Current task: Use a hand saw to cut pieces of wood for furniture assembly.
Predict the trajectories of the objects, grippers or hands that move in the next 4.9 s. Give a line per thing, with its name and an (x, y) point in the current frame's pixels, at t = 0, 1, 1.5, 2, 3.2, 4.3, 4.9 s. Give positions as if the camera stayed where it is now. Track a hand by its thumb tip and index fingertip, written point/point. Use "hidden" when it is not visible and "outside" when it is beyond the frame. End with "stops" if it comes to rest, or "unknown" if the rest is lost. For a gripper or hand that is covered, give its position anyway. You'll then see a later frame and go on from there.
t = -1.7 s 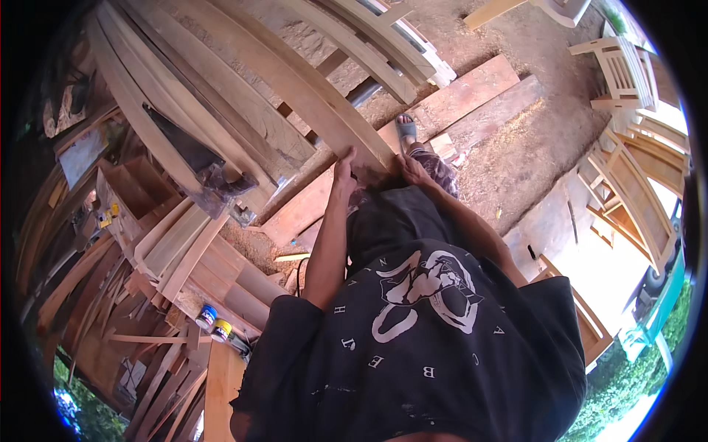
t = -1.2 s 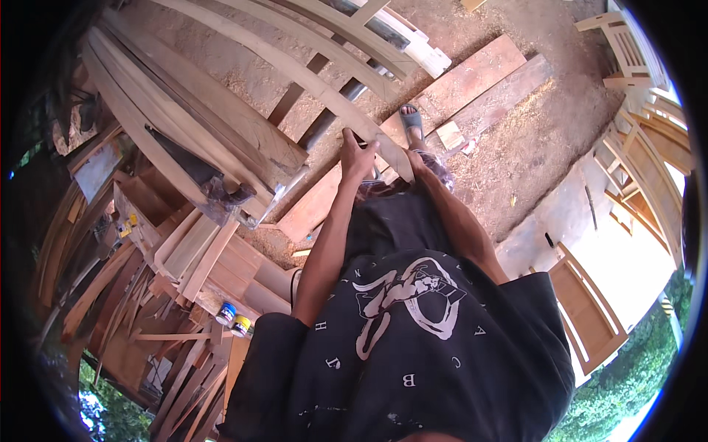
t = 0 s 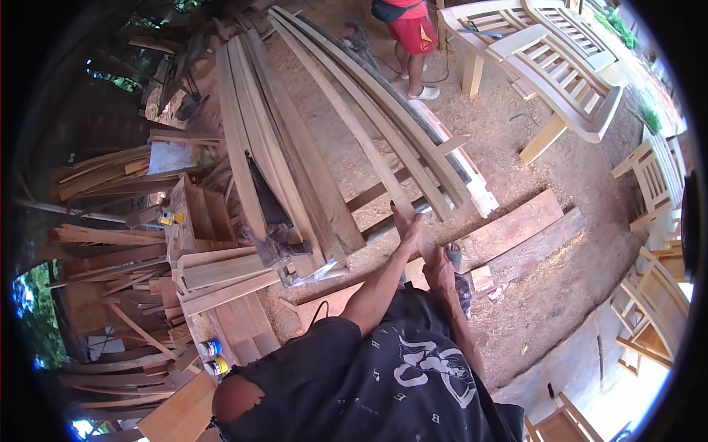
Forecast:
long wooden plank: (356, 128) (359, 156) (359, 156) (359, 156) (405, 187) (405, 184) (411, 200)
hand saw: (269, 206) (269, 206) (269, 215) (405, 203) (478, 411) (429, 359) (419, 371)
left hand: (420, 215)/(393, 201) (288, 229)/(265, 233) (299, 243)/(289, 240) (387, 255)/(372, 244) (428, 221)/(433, 202) (449, 243)/(445, 219) (457, 248)/(456, 215)
right hand: (430, 266)/(436, 255) (472, 290)/(483, 285) (449, 275)/(457, 265) (376, 290)/(398, 263) (449, 384)/(467, 379) (413, 373)/(434, 362) (409, 394)/(429, 384)

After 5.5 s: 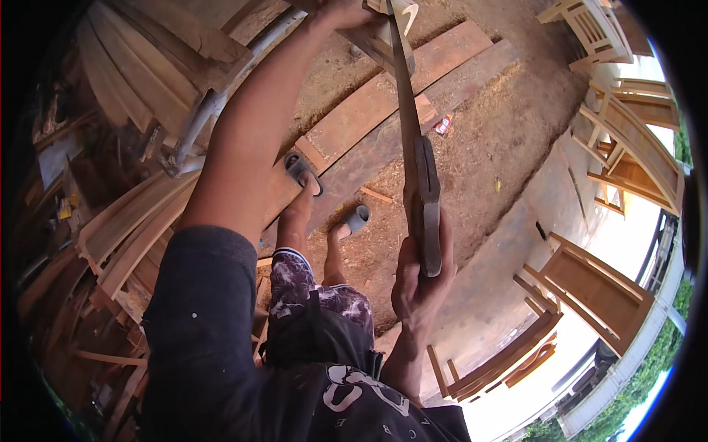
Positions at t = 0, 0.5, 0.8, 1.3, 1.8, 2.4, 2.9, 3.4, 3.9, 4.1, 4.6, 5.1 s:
long wooden plank: (371, 44) (368, 43) (375, 43) (383, 46) (380, 47) (376, 45) (371, 43) (367, 39) (381, 41) (383, 47) (374, 44) (385, 44)
hand saw: (413, 135) (406, 126) (413, 130) (422, 154) (414, 179) (409, 156) (406, 128) (398, 89) (408, 66) (412, 165) (404, 136) (412, 92)
left hand: (382, 22)/outside (386, 20)/(385, 1) (385, 20)/(378, 0) (389, 21)/(385, 1) (384, 18)/outside (395, 18)/(389, 2) (380, 16)/outside (370, 15)/outside (375, 11)/outside (375, 16)/outside (366, 14)/outside (372, 14)/outside
right hand: (411, 237)/(436, 200) (409, 231)/(434, 199) (412, 236)/(436, 202) (415, 250)/(445, 217) (406, 274)/(433, 240) (407, 254)/(437, 222) (407, 225)/(431, 196) (403, 173)/(427, 143) (403, 142)/(427, 112) (400, 250)/(426, 221) (396, 228)/(422, 199) (401, 168)/(425, 137)

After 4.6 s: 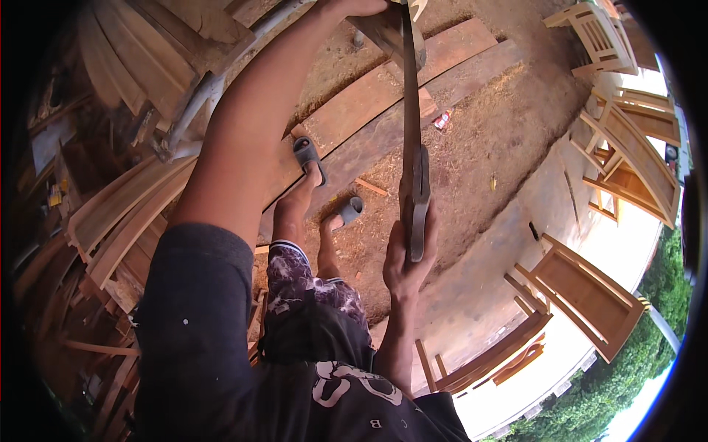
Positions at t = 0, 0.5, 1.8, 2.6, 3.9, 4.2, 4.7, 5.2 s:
long wooden plank: (381, 33) (392, 36) (394, 37) outside outside outside outside outside
hand saw: (413, 130) (425, 85) (418, 70) (407, 168) (427, 90) (425, 149) (451, 67) (435, 128)
left hand: (378, 2)/outside (384, 2)/outside outside outside outside outside outside outside
right hand: (399, 225)/(427, 197) (408, 163)/(435, 133) (407, 147)/(430, 123) (391, 280)/(421, 256) (409, 192)/(440, 165) (408, 267)/(436, 242) (446, 163)/(462, 136) (424, 223)/(449, 200)

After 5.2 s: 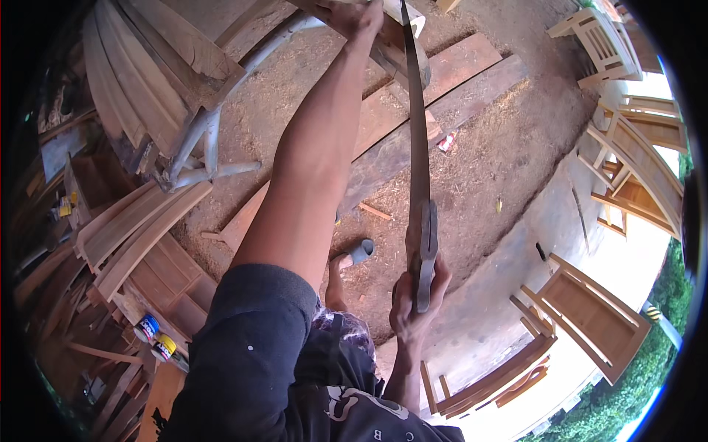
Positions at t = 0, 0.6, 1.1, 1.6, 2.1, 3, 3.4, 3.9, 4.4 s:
long wooden plank: (321, 9) (384, 48) (384, 47) (390, 48) (395, 50) (394, 56) stops
hand saw: (419, 166) (414, 150) (414, 151) (418, 71) (422, 64) (418, 191) (424, 68) (415, 97) (418, 192)
left hand: (378, 3)/outside (379, 1)/outside outside/(355, 1) outside (382, 3)/(363, 2) (366, 4)/outside unknown
right hand: (407, 266)/(433, 242) (407, 240)/(434, 215) (405, 247)/(431, 222) (413, 152)/(435, 126) (419, 127)/(440, 106) (403, 281)/(430, 258) (417, 146)/(438, 123) (411, 177)/(433, 156) (403, 288)/(431, 264)

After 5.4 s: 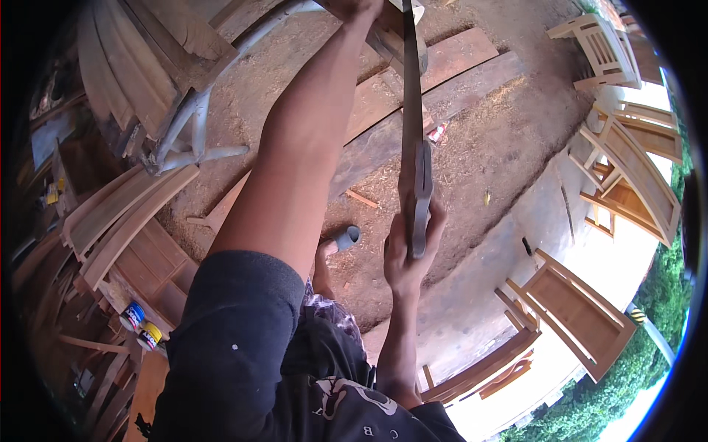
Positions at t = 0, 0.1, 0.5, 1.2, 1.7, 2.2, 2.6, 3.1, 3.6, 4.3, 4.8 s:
long wooden plank: (387, 35) (395, 37) (401, 38) (401, 43) (392, 35) outside outside outside outside stops
hand saw: (413, 127) (414, 202) (431, 38) (428, 69) (418, 168) (459, 172) (466, 183) (500, 234) (555, 171) (564, 175) (493, 160)
left hand: outside outside outside outside outside outside outside (386, 20)/(339, 14) (374, 49)/(355, 48) (486, 151)/(467, 158) (486, 189)/(478, 180)
right hand: (405, 219)/(428, 196) (392, 304)/(418, 283) (423, 106)/(443, 90) (422, 142)/(442, 122) (403, 283)/(429, 261) (430, 277)/(453, 255) (440, 261)/(459, 244) (476, 264)/(480, 262) (551, 202)/(550, 205) (546, 203)/(557, 185) (506, 208)/(497, 205)

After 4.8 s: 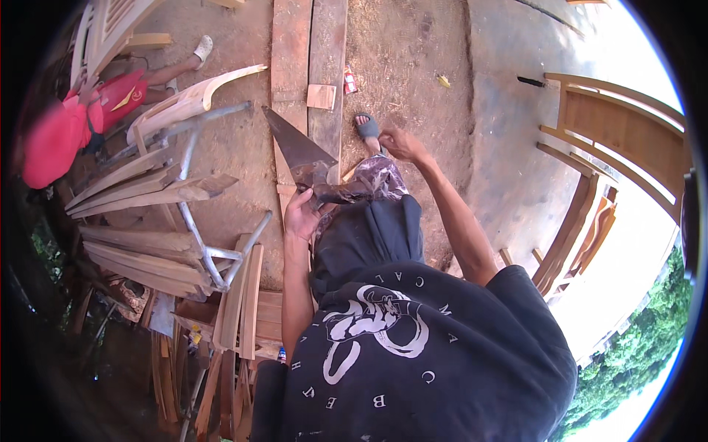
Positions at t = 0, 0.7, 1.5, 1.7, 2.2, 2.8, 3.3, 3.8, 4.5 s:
long wooden plank: (149, 198) (149, 198) (149, 198) (149, 198) (149, 198) (149, 198) (149, 198) (149, 192) (171, 188)
hand saw: (303, 157) (278, 154) (270, 153) (264, 142) (239, 130) (228, 131) (221, 161) (224, 235) (259, 248)
red pencil: hidden hidden (225, 33) (162, 30) (125, 53) hidden hidden hidden hidden
left hand: (309, 189)/(314, 174) (289, 190)/(293, 177) (297, 181)/(294, 167) (296, 174)/(294, 161) (273, 156)/(273, 143) (260, 147)/(260, 139) (171, 168)/(158, 168) (171, 163)/(167, 156) (176, 163)/(173, 162)
right hand: (377, 141)/(376, 140) (382, 179)/(386, 179) (257, 17)/(267, 20) (189, 14)/(193, 21) (131, 47)/(140, 45) (267, 175)/(250, 132) (262, 215)/(268, 191) (266, 275)/(258, 255) (299, 288)/(292, 268)

